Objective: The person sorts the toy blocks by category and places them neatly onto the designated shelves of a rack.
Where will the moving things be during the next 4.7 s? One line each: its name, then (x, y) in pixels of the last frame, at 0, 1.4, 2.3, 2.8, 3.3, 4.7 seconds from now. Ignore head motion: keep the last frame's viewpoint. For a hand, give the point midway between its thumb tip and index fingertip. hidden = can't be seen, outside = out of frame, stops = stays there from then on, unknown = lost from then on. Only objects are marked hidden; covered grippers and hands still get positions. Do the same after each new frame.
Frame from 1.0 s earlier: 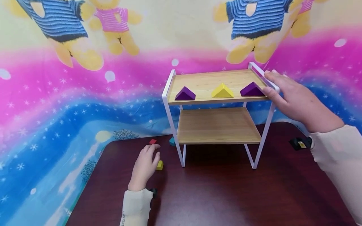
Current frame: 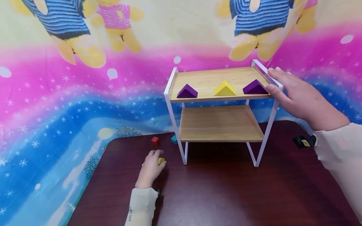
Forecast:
yellow cube block: (161, 161) (162, 161) (163, 161) (163, 161) (164, 160) (169, 156)
left hand: (166, 158) (167, 162) (168, 162) (168, 161) (170, 161) (177, 155)

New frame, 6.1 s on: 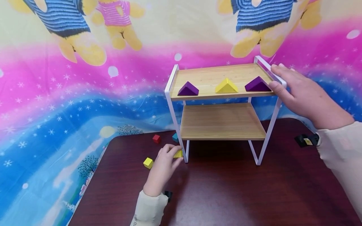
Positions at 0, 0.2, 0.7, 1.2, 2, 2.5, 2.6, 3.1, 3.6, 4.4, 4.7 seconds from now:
yellow cube block: (178, 154) (180, 154) (186, 154) (189, 150) (196, 143) (200, 140) (201, 139) (207, 136) (215, 133) (224, 130) (229, 128)
left hand: (184, 154) (187, 155) (193, 154) (195, 150) (202, 143) (206, 140) (208, 140) (214, 135) (223, 132) (231, 129) (237, 127)

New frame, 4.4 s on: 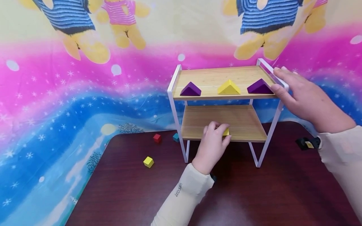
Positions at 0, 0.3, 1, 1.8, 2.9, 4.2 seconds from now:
yellow cube block: (225, 132) (230, 130) (242, 130) (252, 131) stops
left hand: (233, 131) (238, 129) (250, 129) (260, 130) (264, 130) (258, 131)

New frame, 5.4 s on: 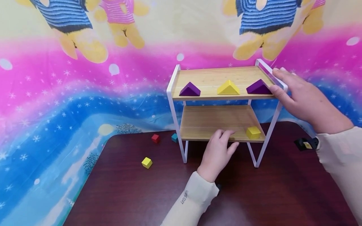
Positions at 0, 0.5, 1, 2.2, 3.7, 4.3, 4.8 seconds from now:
left hand: (239, 138) (228, 144) (218, 146) (191, 145) (161, 152) (155, 154) (154, 157)

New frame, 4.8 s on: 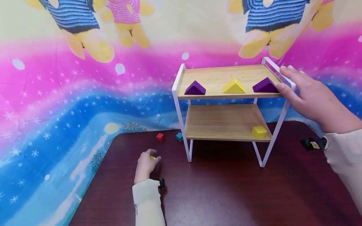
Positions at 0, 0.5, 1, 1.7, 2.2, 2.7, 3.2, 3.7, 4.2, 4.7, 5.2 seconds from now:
yellow cube block: (152, 158) (153, 159) (154, 159) (158, 158) (162, 156) (165, 154) (166, 153) (168, 152) (170, 152) (172, 151) (176, 149)
left hand: (159, 156) (159, 158) (157, 159) (162, 158) (165, 156) (168, 154) (170, 153) (172, 153) (174, 152) (177, 151) (181, 149)

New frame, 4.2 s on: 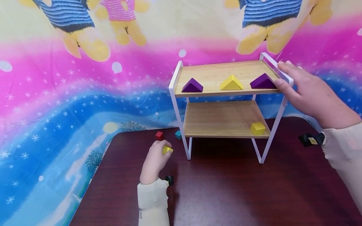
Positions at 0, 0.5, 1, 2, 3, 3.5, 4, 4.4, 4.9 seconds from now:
yellow cube block: (167, 150) (170, 149) (173, 147) (181, 146) (195, 145) (202, 143) (205, 140) (208, 136) (216, 130)
left hand: (173, 150) (176, 149) (180, 147) (187, 146) (201, 145) (208, 143) (212, 141) (214, 136) (222, 131)

